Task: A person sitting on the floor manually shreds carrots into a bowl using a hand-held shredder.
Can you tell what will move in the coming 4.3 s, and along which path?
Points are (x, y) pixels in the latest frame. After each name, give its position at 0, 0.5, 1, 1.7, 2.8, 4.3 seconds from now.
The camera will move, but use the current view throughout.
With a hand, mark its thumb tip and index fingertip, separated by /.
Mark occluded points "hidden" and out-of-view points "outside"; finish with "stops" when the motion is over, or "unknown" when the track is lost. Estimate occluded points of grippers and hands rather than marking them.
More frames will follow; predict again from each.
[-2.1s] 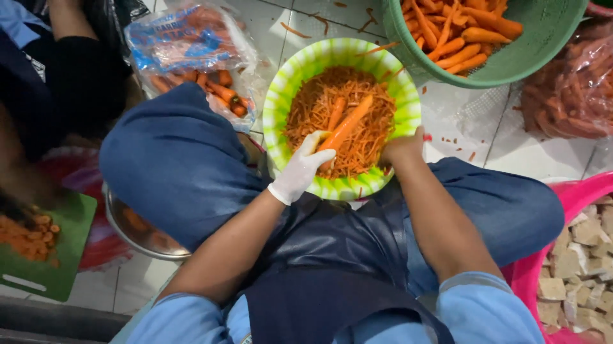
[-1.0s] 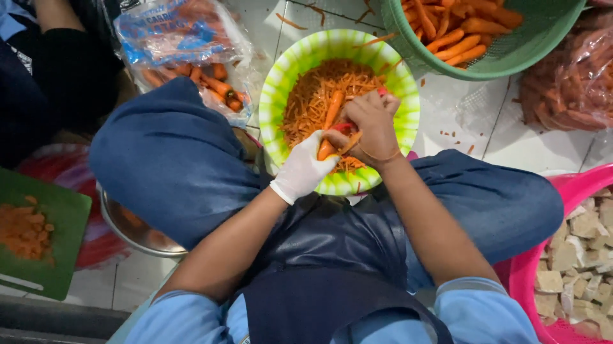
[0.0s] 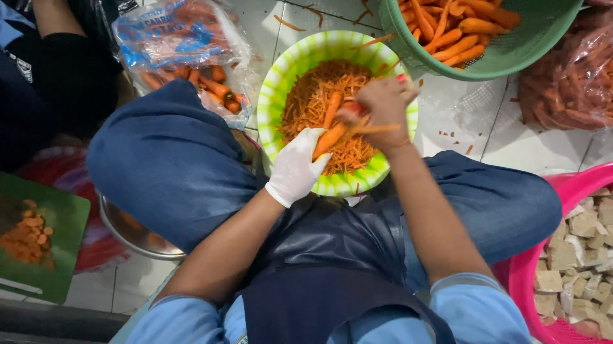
red hand-held peeler: (364, 105) (348, 117) (380, 132) (357, 110) (419, 111) (371, 113)
thick carrot: (333, 137) (323, 143) (324, 107) (326, 138) (325, 106) (343, 142)
left hand: (330, 158)/(325, 132) (327, 157)/(317, 136) (321, 139)/(311, 121) (328, 157)/(320, 131) (323, 138)/(316, 124) (345, 153)/(346, 145)
right hand: (333, 110)/(359, 108) (319, 122)/(343, 118) (410, 105)/(401, 101) (325, 118)/(343, 109) (356, 108)/(379, 115) (341, 127)/(363, 117)

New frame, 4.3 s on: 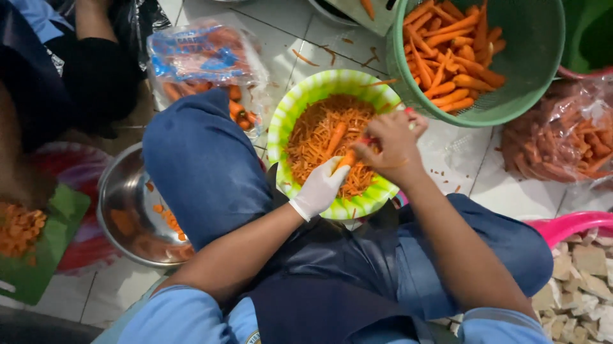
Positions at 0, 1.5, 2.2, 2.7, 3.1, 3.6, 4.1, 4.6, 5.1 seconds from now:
red hand-held peeler: (375, 136) (402, 124) (363, 140) (357, 144) (403, 116) (399, 120) (399, 120) (391, 125) (394, 127)
left hand: (348, 170)/(349, 165) (345, 176)/(338, 167) (346, 174)/(338, 164) (343, 179)/(334, 169) (345, 175)/(338, 164) (346, 174)/(341, 168) (346, 177)/(338, 166) (340, 178)/(333, 166) (339, 178)/(332, 165)
right hand: (348, 145)/(368, 139) (380, 127)/(396, 123) (336, 150)/(358, 140) (338, 151)/(355, 142) (374, 116)/(397, 115) (373, 120)/(395, 122) (373, 127)/(391, 121) (363, 127)/(385, 125) (371, 127)/(388, 124)

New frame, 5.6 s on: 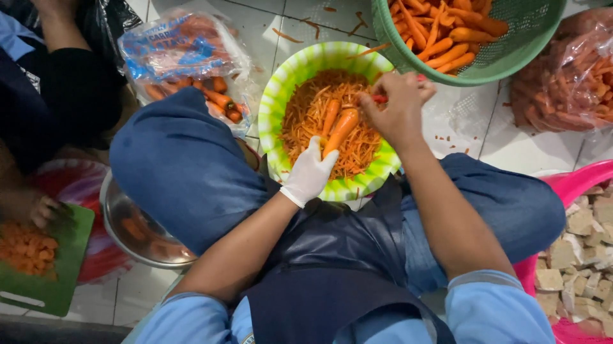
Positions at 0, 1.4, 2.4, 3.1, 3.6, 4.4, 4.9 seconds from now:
red hand-held peeler: (385, 97) (359, 113) (360, 111) (395, 94) (381, 95) (389, 97) (397, 96)
right hand: (354, 97)/(374, 99) (332, 118)/(352, 115) (333, 116)/(355, 111) (367, 93)/(387, 98) (346, 102)/(370, 100) (364, 103)/(376, 96) (365, 89)/(387, 92)

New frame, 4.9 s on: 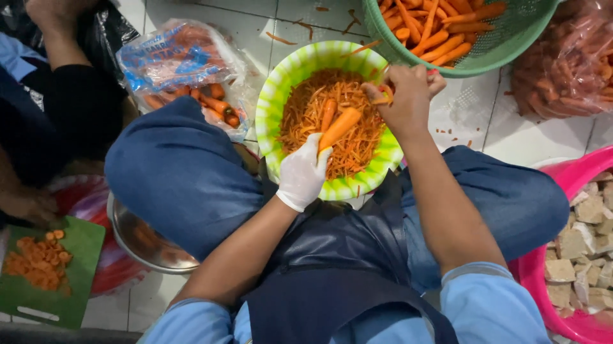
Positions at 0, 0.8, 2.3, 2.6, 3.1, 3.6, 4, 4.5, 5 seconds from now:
red hand-held peeler: (393, 92) (454, 96) (400, 140) (389, 99) (367, 101) (401, 75) (365, 97) (404, 64) (386, 81)
thick carrot: (338, 130) (322, 123) (443, 29) stops
slender tapered carrot: (328, 114) hidden (320, 122) (342, 128) (340, 138) (355, 124) (336, 136) (352, 124) (344, 131)
left hand: (329, 150)/(322, 136) (323, 143)/(318, 136) (316, 133)/(304, 129) (335, 142)/(328, 144) (334, 145)/(338, 144) (333, 148)/(342, 139) (334, 146)/(340, 135) (338, 153)/(343, 135) (340, 153)/(341, 135)
right hand: (359, 87)/(382, 88) (385, 115)/(406, 115) (370, 144)/(373, 141) (367, 115)/(370, 110) (342, 116)/(354, 111) (387, 71)/(399, 73) (339, 114)/(350, 112) (379, 65)/(396, 69) (352, 94)/(369, 97)

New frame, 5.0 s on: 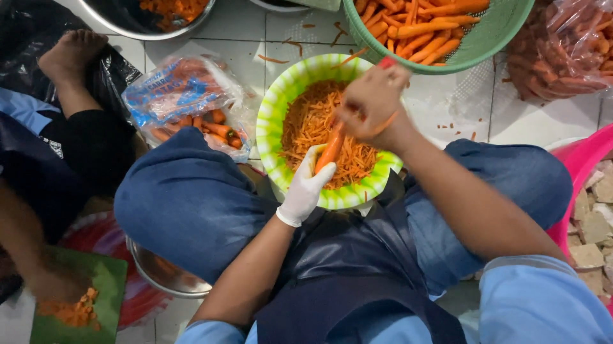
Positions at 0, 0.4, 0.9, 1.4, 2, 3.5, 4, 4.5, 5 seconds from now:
red hand-held peeler: (362, 96) (391, 63) (354, 100) (377, 79) (367, 94) (340, 119) (341, 120) (361, 88) (371, 104)
slender tapered carrot: (332, 147) (341, 138) (329, 150) (334, 137) (341, 152) (322, 160) (323, 163) (325, 148) (299, 131)
left hand: (331, 169)/(331, 151) (330, 171)/(332, 149) (327, 168)/(325, 148) (321, 161)/(329, 147) (331, 166)/(337, 156) (329, 168)/(331, 155) (331, 172)/(328, 154) (333, 167)/(327, 147) (300, 151)/(300, 133)
right hand: (331, 113)/(349, 113) (354, 79)/(374, 81) (325, 124)/(344, 122) (353, 81)/(370, 83) (331, 98)/(354, 95) (306, 146)/(330, 135) (306, 147)/(329, 137) (320, 110)/(344, 100) (346, 116)/(360, 115)

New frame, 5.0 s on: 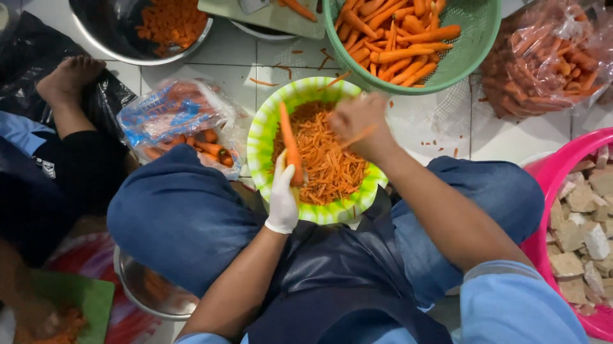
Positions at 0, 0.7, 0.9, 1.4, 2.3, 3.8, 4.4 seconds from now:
red hand-held peeler: (356, 119) (347, 143) (380, 145) (368, 137) (359, 146) (360, 129) (339, 132)
slender tapered carrot: (290, 145) (306, 149) (311, 154) (324, 152) (334, 156) (333, 159) (320, 170)
left hand: (291, 164)/(291, 147) (311, 173)/(306, 158) (318, 178)/(311, 163) (324, 178)/(321, 159) (337, 181)/(332, 163) (327, 176)/(332, 166) (312, 170)/(326, 166)
right hand: (334, 130)/(347, 130) (347, 139)/(349, 139) (383, 143)/(377, 134) (358, 123)/(364, 127) (342, 133)/(361, 133) (350, 115)/(358, 111) (325, 132)/(338, 130)

